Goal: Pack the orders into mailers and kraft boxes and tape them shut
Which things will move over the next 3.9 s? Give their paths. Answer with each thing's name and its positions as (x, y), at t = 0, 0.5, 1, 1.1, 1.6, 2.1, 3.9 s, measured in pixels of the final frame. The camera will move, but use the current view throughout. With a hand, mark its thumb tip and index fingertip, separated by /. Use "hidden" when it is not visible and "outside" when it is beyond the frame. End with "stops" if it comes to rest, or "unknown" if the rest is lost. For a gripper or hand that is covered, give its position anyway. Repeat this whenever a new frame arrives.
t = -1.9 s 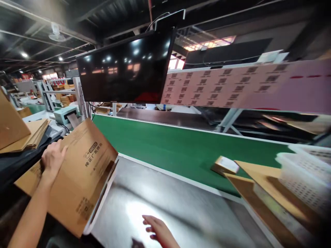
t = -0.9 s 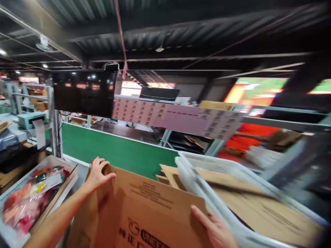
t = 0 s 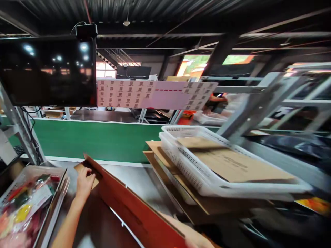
kraft cardboard box: (129, 210) (103, 213) (124, 219) (121, 219) (115, 224) (115, 215) (138, 229)
orange tape dispenser: hidden hidden hidden hidden (177, 237) (177, 237) (204, 230)
left hand: (93, 173)/(90, 172) (87, 179)/(86, 168) unknown

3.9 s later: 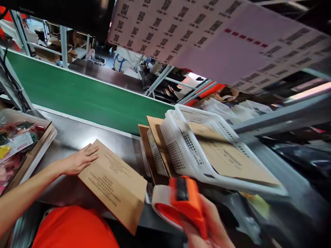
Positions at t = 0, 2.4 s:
kraft cardboard box: (114, 185) (113, 192)
orange tape dispenser: (178, 203) (108, 175)
left hand: (91, 163)/(101, 157) (96, 143)/(92, 154)
right hand: (174, 210)/(184, 192) (106, 180)/(104, 169)

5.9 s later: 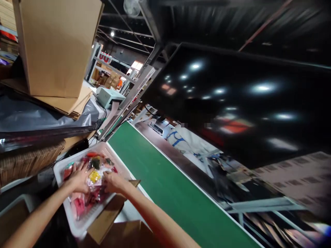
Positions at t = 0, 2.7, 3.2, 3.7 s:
kraft cardboard box: (122, 227) (122, 227) outside outside
white plastic basket: (93, 187) (175, 228) outside outside
pile of colorful packets: (89, 186) (202, 245) outside outside
left hand: (89, 191)/(93, 168) (150, 229)/(134, 176) unknown

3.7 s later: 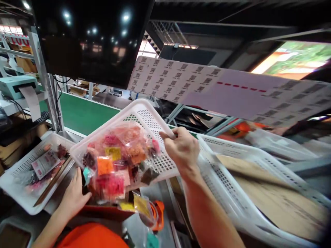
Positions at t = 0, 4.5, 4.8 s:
kraft cardboard box: (106, 210) (106, 184) (106, 184)
white plastic basket: (127, 148) (55, 166) (55, 166)
pile of colorful packets: (116, 165) (102, 181) (102, 181)
left hand: (88, 190)/(80, 166) (82, 229)/(95, 230) (80, 241)/(106, 226)
right hand: (163, 133)/(168, 136) outside/(153, 236) outside/(137, 224)

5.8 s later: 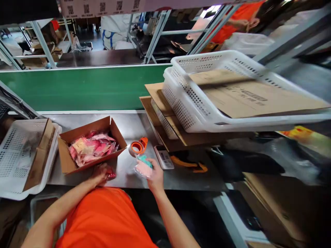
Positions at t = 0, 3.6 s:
kraft cardboard box: (92, 148) (111, 155)
left hand: (108, 173)/(113, 172) (96, 147)/(101, 142)

